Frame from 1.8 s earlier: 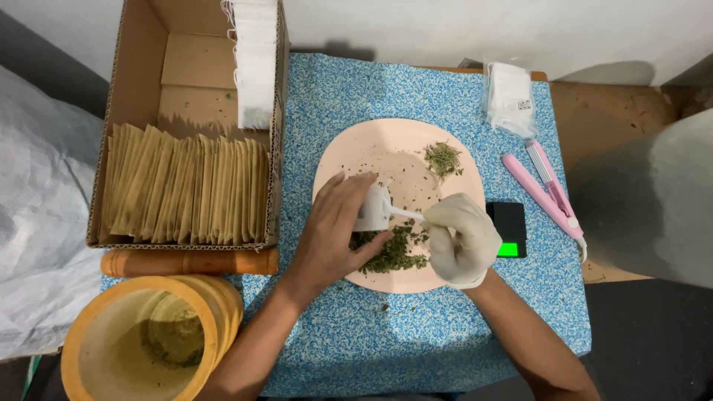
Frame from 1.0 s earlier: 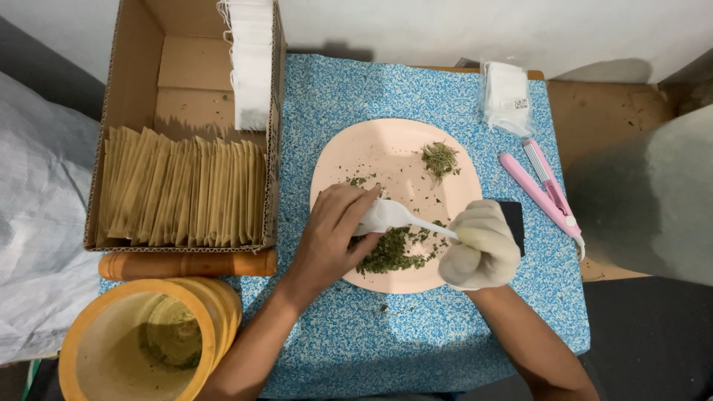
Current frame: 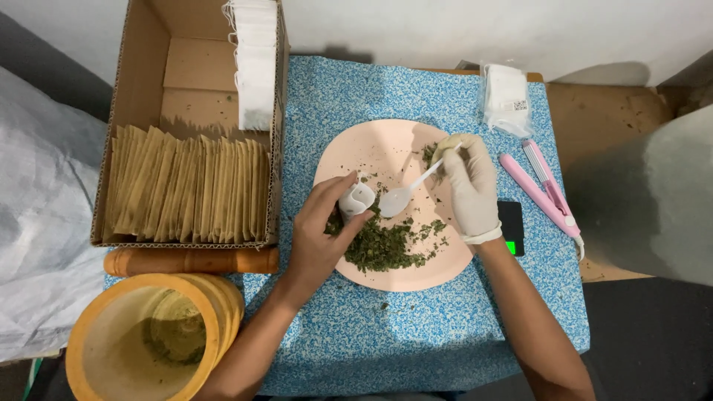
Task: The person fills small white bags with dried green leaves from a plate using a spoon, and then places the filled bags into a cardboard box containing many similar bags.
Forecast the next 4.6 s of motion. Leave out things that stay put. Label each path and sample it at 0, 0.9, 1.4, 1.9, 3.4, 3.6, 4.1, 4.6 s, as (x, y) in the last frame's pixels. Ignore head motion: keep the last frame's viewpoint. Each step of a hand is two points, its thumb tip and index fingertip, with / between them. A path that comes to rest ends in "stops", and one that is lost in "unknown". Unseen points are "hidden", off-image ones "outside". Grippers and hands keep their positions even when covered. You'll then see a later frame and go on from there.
white plastic spoon: (417, 184) (402, 180) (410, 175) (423, 169) (414, 201) (409, 206) (434, 179) (427, 205)
left hand: (370, 214)/(355, 173) (368, 212)/(346, 173) (370, 216)/(346, 171) (373, 217)/(349, 170) (375, 222)/(356, 174) (373, 220)/(353, 173) (369, 220)/(338, 165) (374, 227)/(343, 172)
right hand: (449, 148)/(440, 148) (425, 160)/(421, 149) (441, 152)/(436, 146) (463, 141)/(461, 135) (448, 212)/(450, 206) (447, 223)/(446, 215) (466, 140)/(461, 132) (441, 165)/(432, 158)

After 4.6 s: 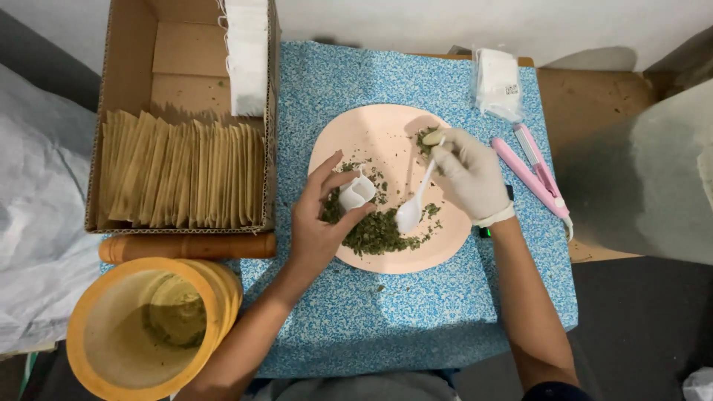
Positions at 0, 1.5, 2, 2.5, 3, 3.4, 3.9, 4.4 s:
white plastic spoon: (422, 187) (407, 177) (410, 172) (413, 172) (421, 166) (427, 164) (438, 161) (429, 166)
right hand: (435, 148)/(427, 141) (434, 148)/(428, 145) (439, 141)/(433, 139) (442, 141)/(438, 137) (457, 135)/(453, 131) (466, 131)/(460, 126) (488, 131)/(485, 127) (480, 142)/(482, 141)

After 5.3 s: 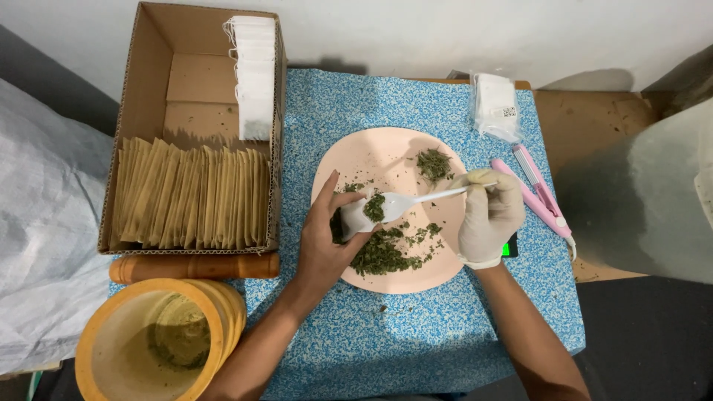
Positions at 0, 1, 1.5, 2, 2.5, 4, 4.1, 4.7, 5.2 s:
white plastic spoon: (423, 198) (420, 211) (421, 217) (423, 214) (424, 181) (424, 189) (418, 193) (411, 201) (424, 180)
left hand: (376, 229)/(335, 174) (375, 234)/(341, 178) (377, 234)/(344, 178) (375, 225)/(326, 170) (364, 221)/(313, 165) (369, 221)/(322, 168) stops
right hand: (472, 178)/(476, 181) (470, 207)/(475, 203) (463, 227)/(464, 219) (486, 229)/(477, 224) (462, 161)/(455, 156) (485, 172)/(484, 175) (474, 176)/(475, 179) (472, 200)/(472, 199) (486, 189)/(481, 189)

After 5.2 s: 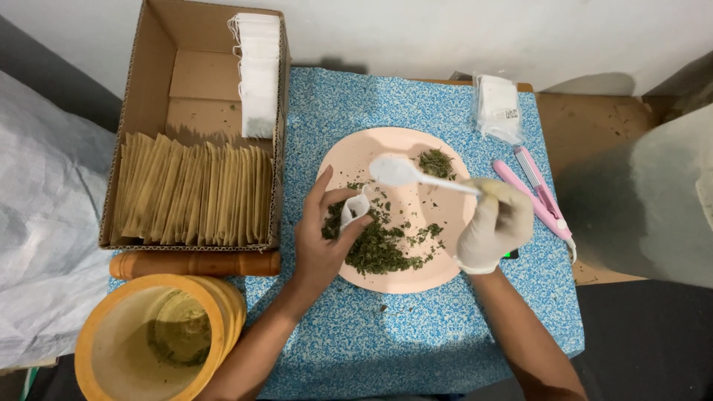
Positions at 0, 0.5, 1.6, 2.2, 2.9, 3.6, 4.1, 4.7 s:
white plastic spoon: (426, 179) (385, 177) (390, 224) stops
small white tea bag: (354, 211) (335, 207) (400, 132) (400, 154) (392, 159) (389, 161) (391, 163) (390, 170)
left hand: (368, 219)/(328, 170) (325, 201)/(325, 171) (397, 158)/(371, 130) (395, 173)/(393, 158) (386, 178)/(393, 165) (388, 177)/(393, 164) (381, 175)/(382, 149) (388, 173)/(390, 173)
right hand: (489, 188)/(484, 189) (407, 198)/(410, 195) (392, 161)/(390, 151) (393, 174)/(394, 152) (386, 180)/(392, 158) (406, 168)/(401, 158) (410, 171)/(405, 164) (393, 180)/(393, 168)

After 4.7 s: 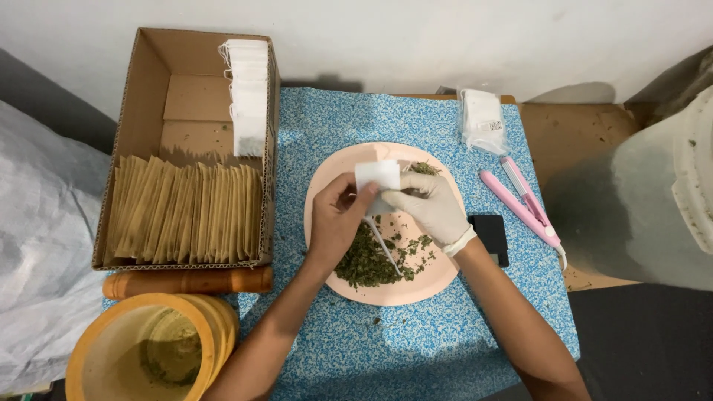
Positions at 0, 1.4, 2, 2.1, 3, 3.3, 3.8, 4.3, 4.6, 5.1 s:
small white tea bag: (378, 184) (381, 210) (407, 195) (425, 203) (502, 206) (498, 202) (515, 197) (504, 211) (499, 214) (498, 216)
left hand: (375, 187)/(378, 186) (374, 181)/(384, 195) (402, 198)/(401, 207) (419, 209)/(415, 217) (491, 207)/(490, 205) (489, 202)/(483, 202) (515, 198)/(508, 197) (493, 212)/(482, 189) (490, 214)/(480, 186) (490, 214)/(481, 181)
right hand: (382, 193)/(382, 181) (383, 188)/(387, 182) (407, 206)/(403, 190) (424, 210)/(421, 193) (529, 272)/(507, 260) (543, 261)/(516, 248) (527, 207)/(523, 199) (518, 214)/(525, 202) (515, 217)/(519, 208) (519, 225)/(517, 211)

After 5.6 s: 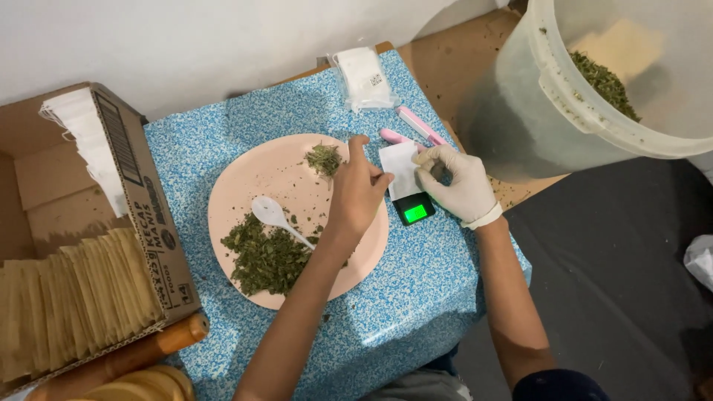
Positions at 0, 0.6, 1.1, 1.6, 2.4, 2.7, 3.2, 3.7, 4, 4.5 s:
left hand: (385, 172)/(366, 141) (391, 180)/(370, 143) (391, 184)/(372, 143) (394, 188)/(372, 135) (387, 168)/(378, 155) (385, 168)/(378, 156) (382, 165)/(374, 159) (382, 166)/(372, 165) (382, 167)/(373, 167) (383, 167)/(380, 169)
right hand: (422, 173)/(415, 163) (424, 175)/(415, 165) (420, 180)/(413, 170) (417, 180)/(414, 172) (431, 153)/(426, 155) (430, 155)/(425, 156) stops

